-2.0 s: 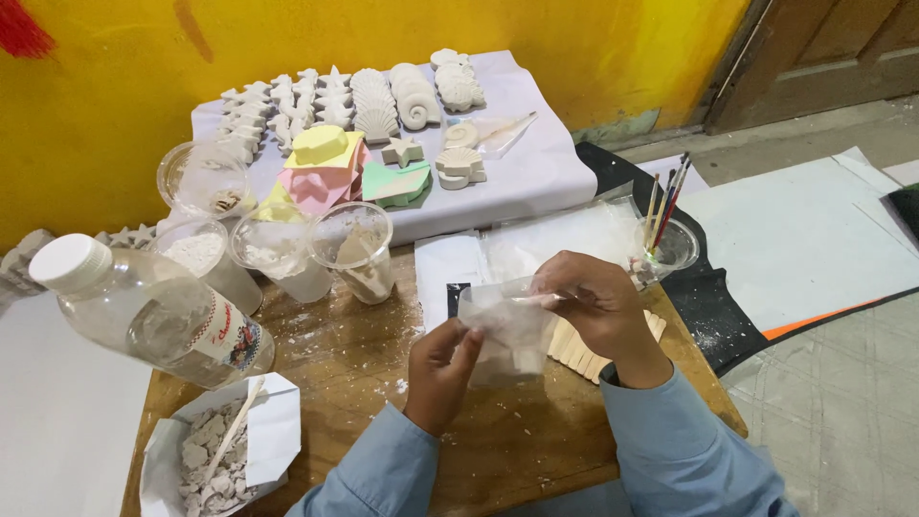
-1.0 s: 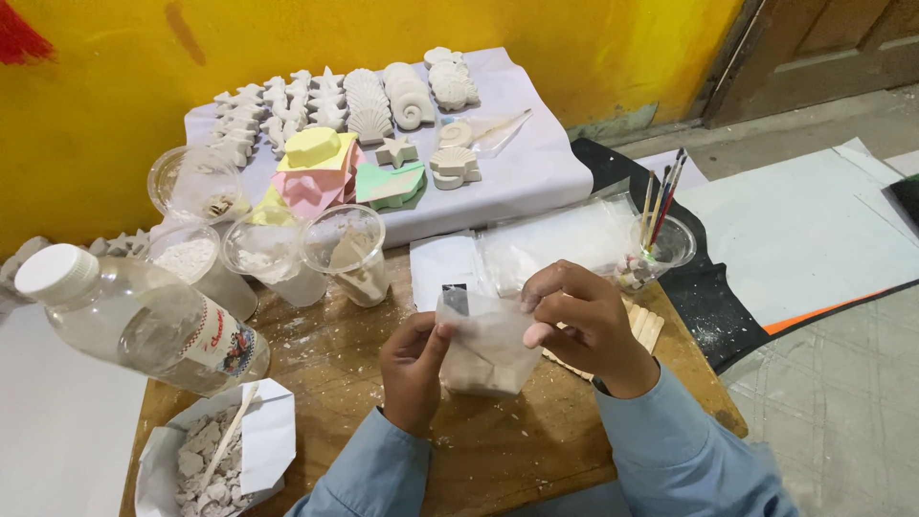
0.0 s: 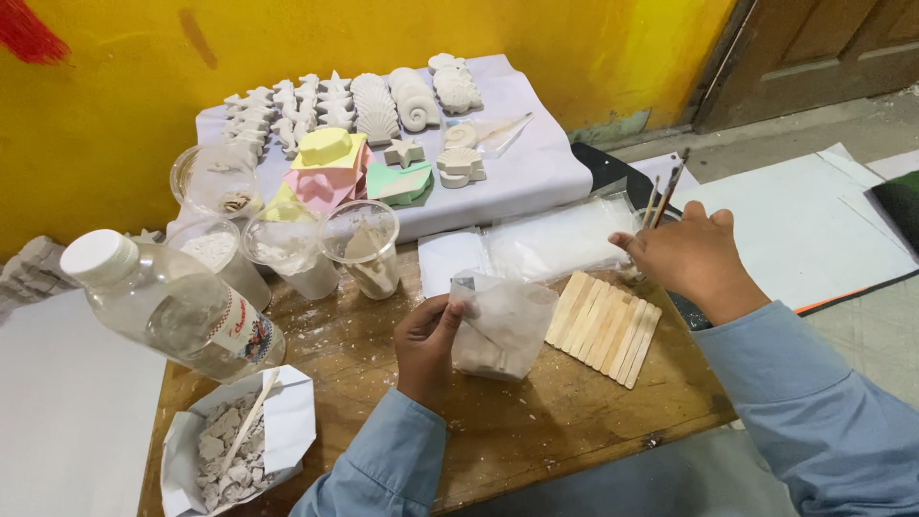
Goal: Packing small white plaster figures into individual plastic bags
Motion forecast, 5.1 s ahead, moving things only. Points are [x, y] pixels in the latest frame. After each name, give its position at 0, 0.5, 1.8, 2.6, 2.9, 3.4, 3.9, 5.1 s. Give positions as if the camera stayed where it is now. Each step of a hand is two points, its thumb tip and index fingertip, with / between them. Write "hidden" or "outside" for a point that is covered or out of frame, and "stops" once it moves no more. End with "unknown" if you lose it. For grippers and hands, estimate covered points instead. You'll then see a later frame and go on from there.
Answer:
small paint pots: hidden [639, 256] hidden [510, 318] [493, 334] hidden hidden hidden
left hand: [460, 300]/[463, 296] [459, 300]/[469, 310] [455, 298]/[466, 296] [464, 303]/[472, 297] [460, 302]/[468, 299] [461, 305]/[468, 304] [476, 310]/[481, 305] [467, 311]/[476, 315]
right hand: [616, 232]/[651, 263] [628, 227]/[644, 236] [482, 305]/[494, 298] [509, 336]/[512, 340] [491, 351]/[498, 348] [496, 352]/[511, 344] [510, 346]/[514, 336] [536, 322]/[545, 318]

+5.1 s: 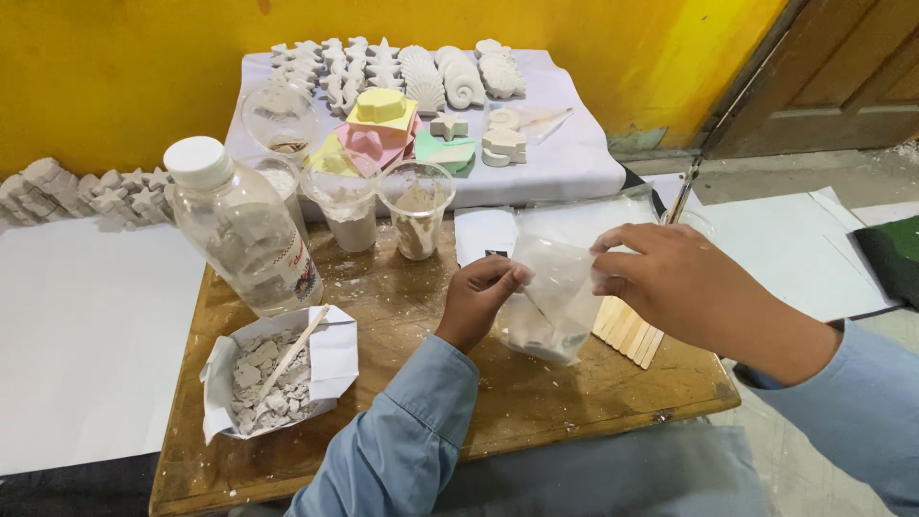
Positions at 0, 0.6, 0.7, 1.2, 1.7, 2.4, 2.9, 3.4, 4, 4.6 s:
small paint pots: hidden hidden hidden hidden hidden [509, 333] [502, 319] [502, 296] [513, 305] [511, 305]
left hand: [524, 273]/[529, 278] [525, 270]/[531, 274] [527, 270]/[530, 278] [525, 270]/[529, 278] [521, 261]/[525, 272] [517, 258]/[524, 264] [509, 254]/[518, 261] [486, 243]/[497, 250] [498, 243]/[508, 251] [512, 253]/[511, 253]
right hand: [599, 285]/[607, 283] [584, 350]/[581, 337] [571, 356]/[562, 329] [546, 347]/[559, 332] [569, 330]/[573, 327] [554, 330]/[553, 318] [579, 262]/[577, 259] [532, 273]/[529, 268] [579, 259]/[564, 259] [563, 250]/[560, 247]

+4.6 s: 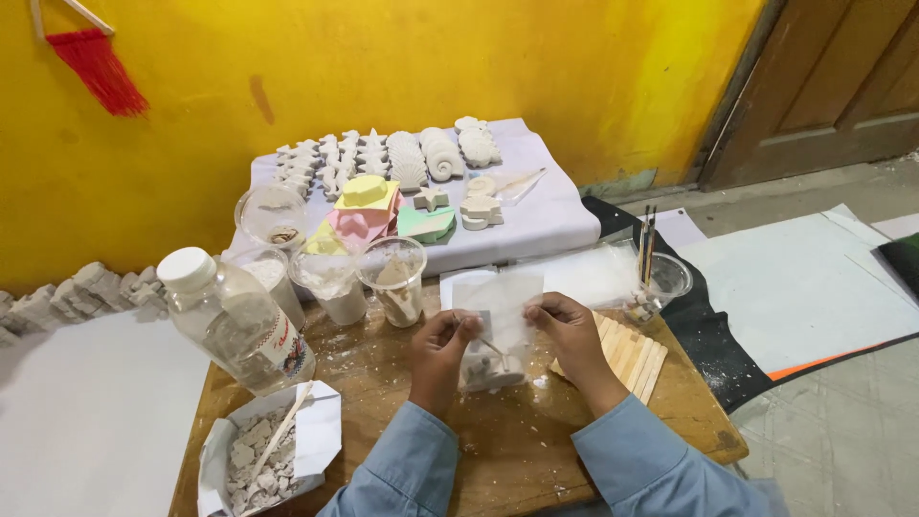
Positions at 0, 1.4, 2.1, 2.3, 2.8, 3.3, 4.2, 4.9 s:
left hand: [475, 317]/[475, 318] [489, 327]/[486, 341] [477, 320]/[475, 345] [469, 316]/[475, 334] [459, 312]/[444, 303] [465, 317]/[465, 309] [461, 326]/[465, 330] [464, 317]/[463, 322]
right hand: [526, 309]/[526, 306] [495, 330]/[505, 342] [533, 308]/[529, 315] [537, 306]/[535, 318] [528, 313]/[540, 302] [533, 314]/[526, 300] [539, 309]/[535, 313] [530, 318]/[538, 302]

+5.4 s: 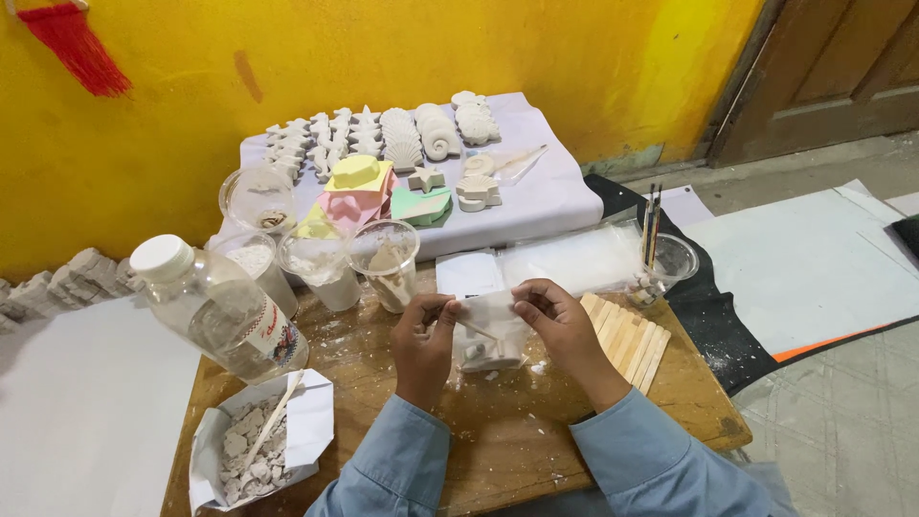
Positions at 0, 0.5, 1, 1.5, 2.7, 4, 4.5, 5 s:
left hand: [454, 301]/[453, 302] [452, 305]/[443, 297] [478, 315]/[473, 300] [470, 312]/[466, 303] [475, 318]/[456, 287] [471, 313]/[464, 304] [465, 310]/[446, 291] [449, 301]/[439, 274]
right hand: [519, 306]/[516, 290] [517, 303]/[512, 288] [520, 301]/[509, 289] [506, 321]/[503, 291] [516, 309]/[512, 294] [531, 291]/[513, 289] [497, 331]/[496, 327] [496, 330]/[495, 328]

